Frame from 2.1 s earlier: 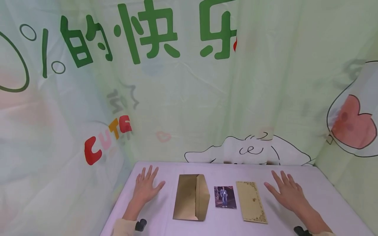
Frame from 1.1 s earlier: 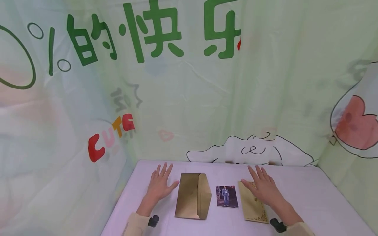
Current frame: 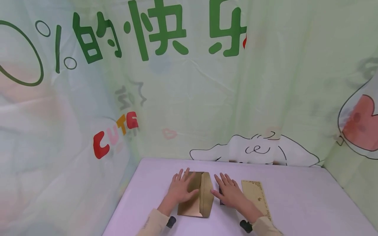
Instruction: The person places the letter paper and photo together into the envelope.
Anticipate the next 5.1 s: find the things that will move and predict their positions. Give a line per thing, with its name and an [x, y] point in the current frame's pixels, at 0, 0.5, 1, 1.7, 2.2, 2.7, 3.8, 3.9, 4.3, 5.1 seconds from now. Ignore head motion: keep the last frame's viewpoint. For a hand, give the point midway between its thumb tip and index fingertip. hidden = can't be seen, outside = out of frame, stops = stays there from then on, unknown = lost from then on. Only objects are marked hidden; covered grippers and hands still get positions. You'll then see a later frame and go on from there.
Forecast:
left hand: [205, 181] [211, 187] [213, 189] [210, 193] [205, 195] stops
right hand: [222, 183] [215, 191] [216, 194] unknown

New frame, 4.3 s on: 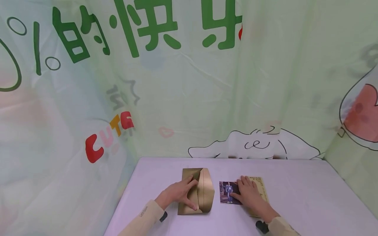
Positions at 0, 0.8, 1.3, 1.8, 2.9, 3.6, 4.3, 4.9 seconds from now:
photo of a person: [230, 193] [231, 189] [227, 184] [217, 190] [200, 193] stops
right hand: [243, 187] [247, 178] [244, 174] [232, 178] [210, 182] [206, 183] [213, 183] [235, 184]

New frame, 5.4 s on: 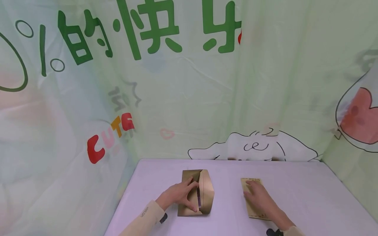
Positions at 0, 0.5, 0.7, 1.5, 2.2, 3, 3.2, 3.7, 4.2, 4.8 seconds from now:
folded tan letter paper: [256, 199] [256, 199] [257, 199] [257, 198] [255, 193] [241, 192] [236, 191] [227, 189] [217, 190] [209, 190]
right hand: [254, 186] [262, 189] [263, 188] [274, 189] [272, 183] [257, 182] [252, 181] [242, 179] [232, 179] [225, 180]

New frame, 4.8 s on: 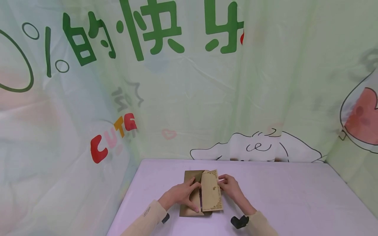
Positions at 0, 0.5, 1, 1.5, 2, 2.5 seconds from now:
folded tan letter paper: [211, 191] [206, 192] [203, 193] [200, 196] [200, 196] hidden
right hand: [227, 180] [221, 182] [214, 183] [209, 185] [208, 185] [213, 184]

